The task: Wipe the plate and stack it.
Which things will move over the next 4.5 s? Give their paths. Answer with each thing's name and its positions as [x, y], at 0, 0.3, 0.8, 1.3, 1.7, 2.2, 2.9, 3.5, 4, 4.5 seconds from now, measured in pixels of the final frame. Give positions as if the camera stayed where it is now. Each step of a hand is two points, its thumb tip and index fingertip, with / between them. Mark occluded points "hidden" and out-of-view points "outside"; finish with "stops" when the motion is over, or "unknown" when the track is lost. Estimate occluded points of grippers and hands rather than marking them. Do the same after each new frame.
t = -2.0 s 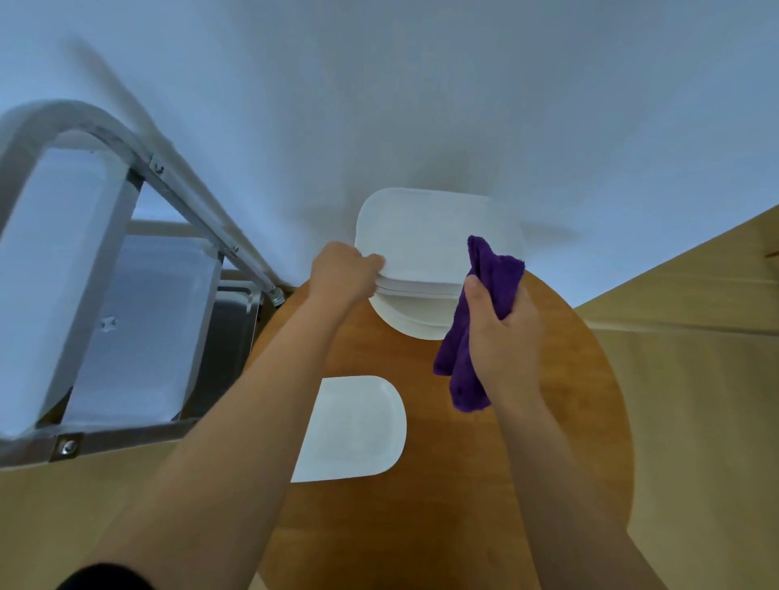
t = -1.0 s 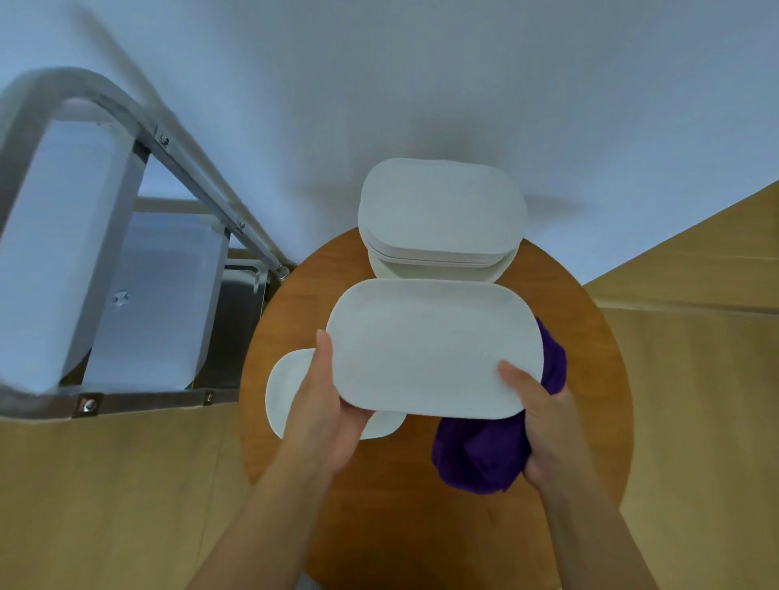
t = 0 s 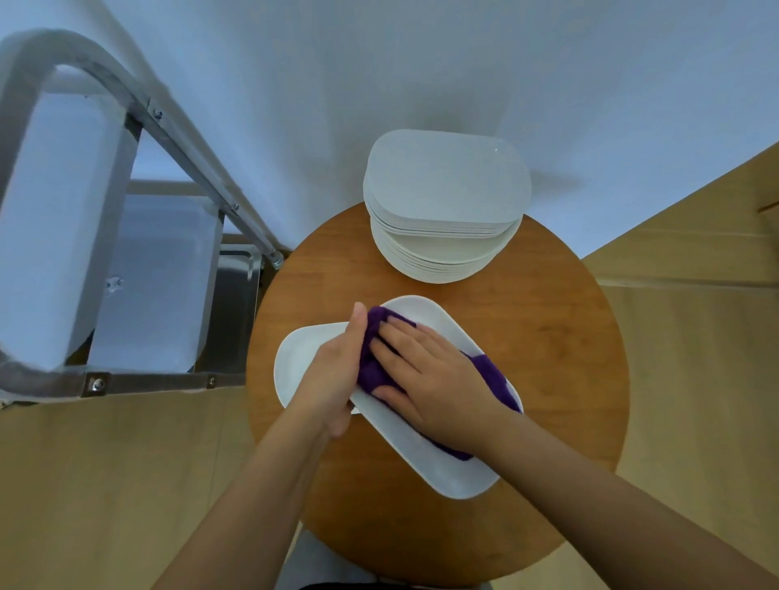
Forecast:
purple cloth: [432, 371] [437, 325] [486, 361] [495, 348] [504, 317] [436, 343] [469, 415] [517, 455] [425, 344] [443, 362]
white oblong plate: [435, 399] [418, 370] [405, 336] [417, 307] [425, 348] [441, 313] [429, 348] [438, 357] [416, 389] [429, 399]
left hand: [356, 302]/[387, 323] [356, 285]/[386, 304] [316, 273]/[348, 284] [331, 284]/[358, 278] [382, 288]/[414, 317] [379, 275]/[407, 302] [360, 280]/[391, 307] [389, 372]/[383, 325] [401, 377]/[420, 341] [390, 394]/[414, 352]
right hand: [375, 379]/[373, 339] [411, 311]/[417, 278] [459, 318]/[477, 297] [494, 295]/[516, 285] [479, 269]/[518, 221] [398, 337]/[413, 298] [432, 410]/[443, 403] [510, 383]/[497, 375] [413, 365]/[412, 264] [413, 367]/[418, 310]

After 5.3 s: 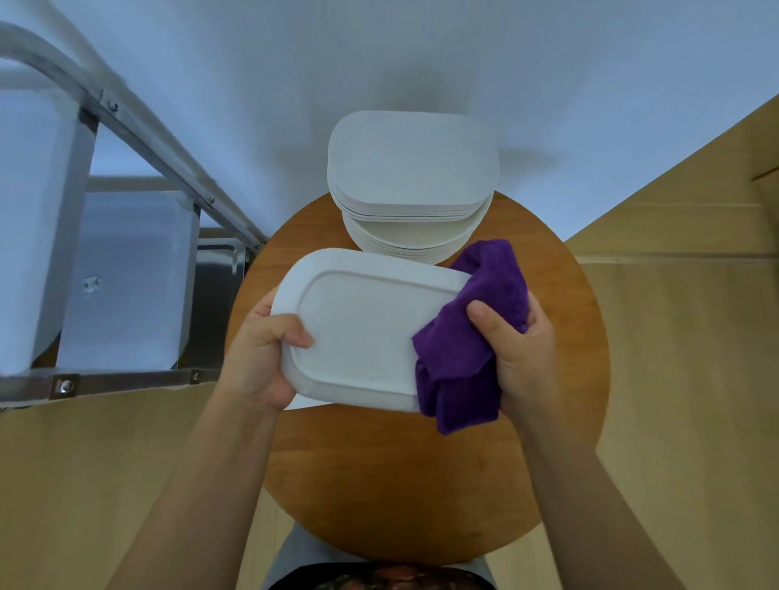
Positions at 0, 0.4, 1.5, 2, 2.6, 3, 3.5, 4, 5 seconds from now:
purple cloth: [469, 338] [454, 313] [430, 352] [446, 409] [497, 368] [402, 310] [378, 409] [426, 382] [427, 342]
white oblong plate: [383, 331] [411, 299] [377, 283] [352, 334] [366, 337] [389, 369] [321, 335] [305, 352] [324, 360]
left hand: [316, 348]/[329, 282] [386, 365]/[383, 311] [358, 279]/[358, 276] [304, 311]/[317, 249] [310, 279]/[339, 302] [346, 290]/[351, 353] [254, 312]/[287, 320] [301, 376]/[296, 362] [345, 332]/[363, 356]
right hand: [460, 308]/[481, 280] [490, 274]/[505, 282] [442, 322]/[459, 315] [433, 359]/[422, 374] [462, 328]/[439, 326] [358, 302]/[392, 251] [350, 432]/[342, 389] [418, 371]/[427, 347] [413, 333]/[425, 307]

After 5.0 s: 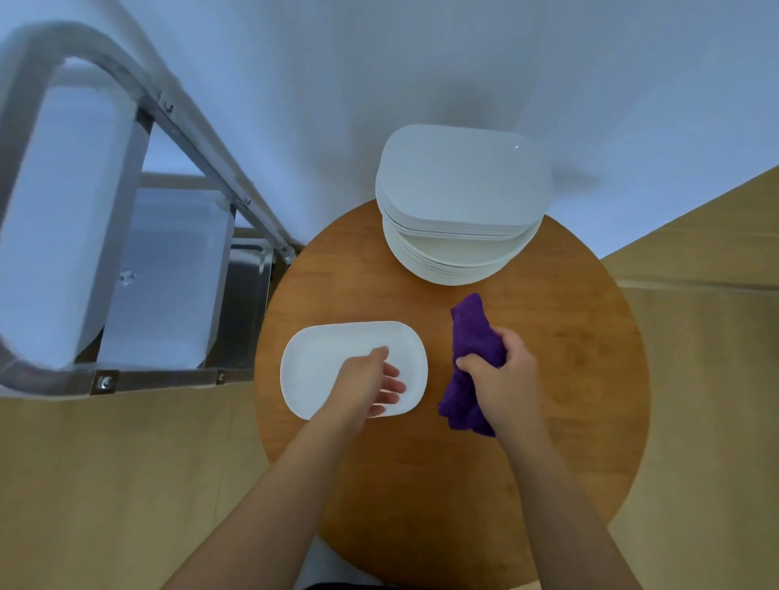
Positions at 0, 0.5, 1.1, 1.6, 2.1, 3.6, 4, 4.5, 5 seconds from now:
purple cloth: [470, 365] [496, 250] [567, 287] [504, 408] [452, 356] [441, 345] [457, 386] [489, 392] [547, 365]
white oblong plate: [465, 175] [465, 175] [457, 196] [429, 307] [439, 407] [403, 404] [396, 397] [420, 305] [439, 390]
left hand: [381, 346]/[398, 373] [394, 177]/[380, 219] [368, 199]/[381, 205] [329, 276]/[358, 269] [352, 283]/[395, 305] [367, 279]/[384, 308] [341, 267]/[364, 291] [314, 252]/[352, 251] [420, 320]/[428, 329]
right hand: [455, 354]/[470, 328] [482, 241]/[494, 215] [573, 263]/[588, 234] [494, 372]/[517, 337] [369, 356]/[398, 292] [414, 313]/[440, 270] [417, 391]/[435, 331] [482, 354]/[514, 341] [512, 343]/[539, 312]

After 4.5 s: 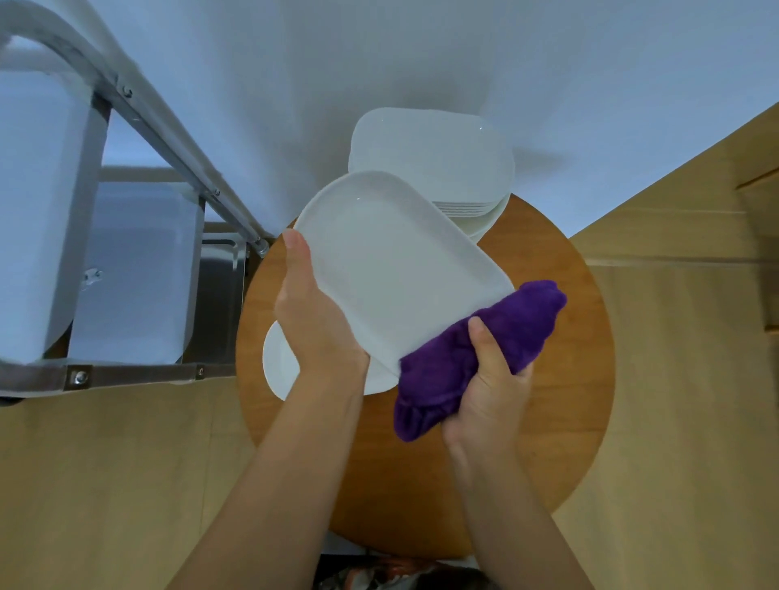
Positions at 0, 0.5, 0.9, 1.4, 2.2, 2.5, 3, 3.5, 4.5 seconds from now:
purple cloth: [469, 355] [520, 325] [517, 318] [479, 361] [509, 380] [493, 394] [539, 324] [409, 341] [373, 390]
white oblong plate: [399, 275] [421, 358] [444, 329] [415, 286] [447, 335] [419, 387] [410, 354] [395, 299] [390, 366]
left hand: [293, 225]/[330, 224] [400, 290]/[408, 300] [394, 277]/[406, 280] [368, 301]/[395, 308] [377, 278]/[390, 256] [407, 366]/[425, 287] [409, 330]/[417, 327] [373, 249]/[403, 278] [326, 336]/[338, 324]
right hand: [460, 320]/[489, 306] [488, 307]/[511, 277] [494, 296]/[538, 273] [448, 342]/[496, 338] [497, 351]/[512, 349] [458, 363]/[452, 366] [532, 322]/[539, 288] [367, 369]/[393, 308] [363, 419]/[357, 372]

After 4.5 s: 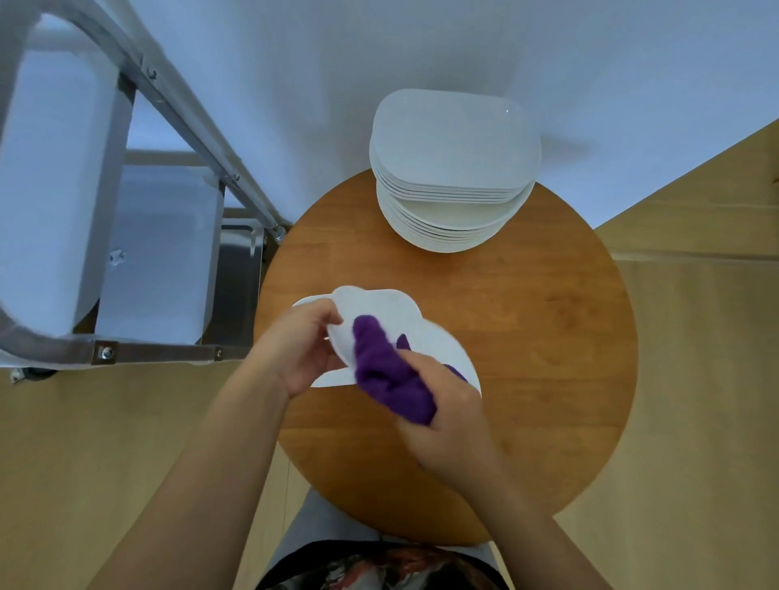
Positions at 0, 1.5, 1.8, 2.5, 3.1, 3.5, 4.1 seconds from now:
purple cloth: [392, 375] [397, 348] [402, 347] [455, 287] [536, 228] [581, 245] [589, 324]
white oblong plate: [408, 353] [350, 341] [345, 347] stops
white oblong plate: [456, 139] [456, 139] [456, 139] [456, 139] [451, 140] [470, 215] [496, 331]
left hand: [344, 320]/[357, 309] [282, 314]/[288, 323] [287, 327]/[274, 319] [381, 173]/[380, 206] [377, 149]/[380, 173] [386, 221]/[403, 229] [417, 288]/[426, 285]
right hand: [381, 403]/[376, 355] [391, 355]/[403, 327] [396, 354]/[409, 328] [443, 250]/[468, 238] [548, 191]/[556, 186] [596, 203]/[588, 193] [561, 306]/[586, 273]

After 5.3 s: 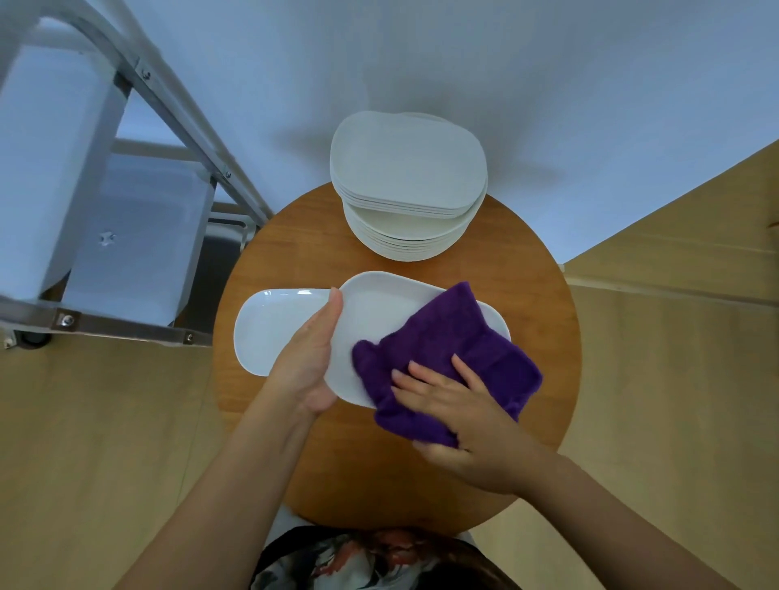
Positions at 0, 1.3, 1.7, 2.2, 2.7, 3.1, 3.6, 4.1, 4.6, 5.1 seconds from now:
purple cloth: [444, 362] [339, 309] [374, 387] [436, 389] [501, 372] [497, 293] [454, 311] [406, 389] [488, 431] [474, 516]
white oblong plate: [416, 343] [330, 424] [329, 482] [366, 478] [343, 301] [421, 222] [368, 333] [339, 224] [374, 317] [356, 378]
left hand: [344, 289]/[363, 293] [274, 227]/[333, 251] [339, 304]/[380, 270] [364, 300]/[404, 250] [235, 129]/[269, 149] [236, 213]/[268, 218] [306, 195]/[328, 212] [187, 142]/[211, 159] [126, 219]/[216, 195] [280, 381]/[248, 386]
right hand: [403, 439]/[380, 380] [336, 218]/[313, 226] [308, 365]/[293, 291] [365, 397]/[367, 342] [450, 352]/[455, 286] [486, 235]/[495, 225] [394, 274]/[409, 252] [387, 346]/[408, 295] [475, 354]/[475, 340] [444, 435]/[444, 460]

